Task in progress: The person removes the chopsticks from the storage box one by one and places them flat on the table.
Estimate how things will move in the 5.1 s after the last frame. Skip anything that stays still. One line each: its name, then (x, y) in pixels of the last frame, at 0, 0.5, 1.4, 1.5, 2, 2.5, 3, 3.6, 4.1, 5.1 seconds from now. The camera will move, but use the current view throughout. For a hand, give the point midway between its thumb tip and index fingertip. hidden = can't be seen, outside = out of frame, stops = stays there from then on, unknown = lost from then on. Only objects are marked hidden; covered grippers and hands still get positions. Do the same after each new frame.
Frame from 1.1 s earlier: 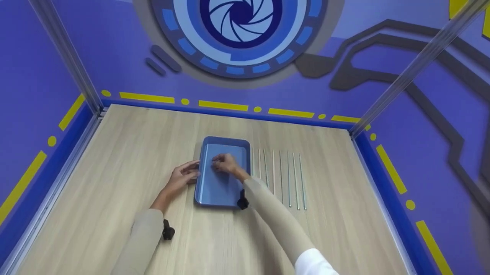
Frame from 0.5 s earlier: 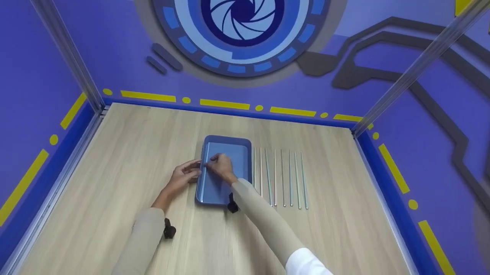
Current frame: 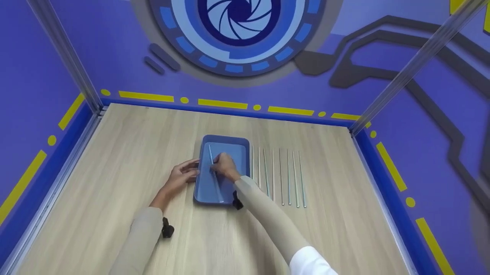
light blue chopstick: (214, 173) (220, 172) (226, 170) (227, 169) (233, 168) (246, 167) (270, 167) (294, 173) (304, 179) (309, 183)
right hand: (217, 171) (219, 168) (225, 165) (226, 165) (232, 164) (245, 162) (269, 161) (293, 163) (308, 170) (309, 174)

